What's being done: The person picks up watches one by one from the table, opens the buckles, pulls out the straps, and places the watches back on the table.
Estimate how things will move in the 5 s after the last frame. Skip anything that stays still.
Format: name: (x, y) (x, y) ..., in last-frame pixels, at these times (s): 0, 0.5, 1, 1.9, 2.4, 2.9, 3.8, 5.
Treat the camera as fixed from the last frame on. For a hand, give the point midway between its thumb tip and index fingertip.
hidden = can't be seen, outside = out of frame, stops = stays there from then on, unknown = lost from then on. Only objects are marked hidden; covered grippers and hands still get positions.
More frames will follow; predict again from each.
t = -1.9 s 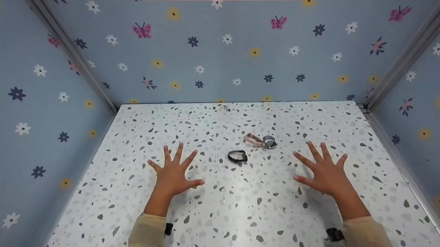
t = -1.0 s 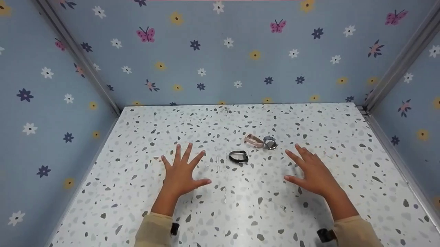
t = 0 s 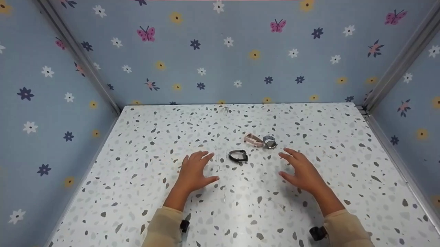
black strap wristwatch: (239, 156) (239, 156) (239, 156) (239, 156) (239, 156) (242, 159) (250, 162) (256, 166)
left hand: (211, 162) (214, 161) (219, 160) (228, 156) (228, 156) (232, 158) (243, 159) (247, 158)
right hand: (274, 160) (270, 160) (262, 161) (256, 162) stops

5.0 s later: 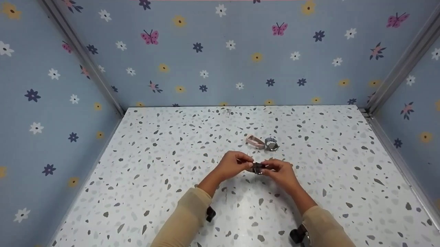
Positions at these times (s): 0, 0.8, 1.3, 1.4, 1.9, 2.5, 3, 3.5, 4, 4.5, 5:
black strap wristwatch: (257, 168) (258, 162) (258, 159) (259, 159) (257, 160) (255, 161) stops
right hand: (256, 164) (258, 160) (258, 158) (258, 158) (257, 159) (256, 161) (258, 154) (257, 154) (255, 156) (254, 157) (254, 160)

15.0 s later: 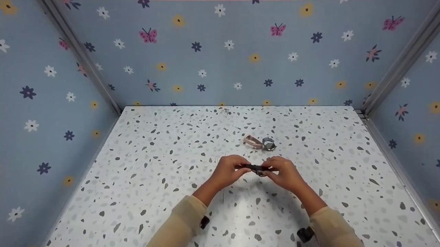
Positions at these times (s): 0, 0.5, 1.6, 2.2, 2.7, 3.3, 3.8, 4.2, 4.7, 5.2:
left hand: (246, 164) (244, 159) (242, 156) (244, 156) (245, 156) (247, 157) (246, 157) (245, 157) (244, 155) (241, 153)

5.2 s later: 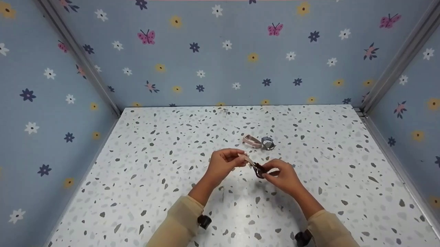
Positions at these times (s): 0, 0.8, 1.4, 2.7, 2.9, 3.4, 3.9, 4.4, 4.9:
left hand: (240, 153) (242, 155) (243, 164) (245, 165) stops

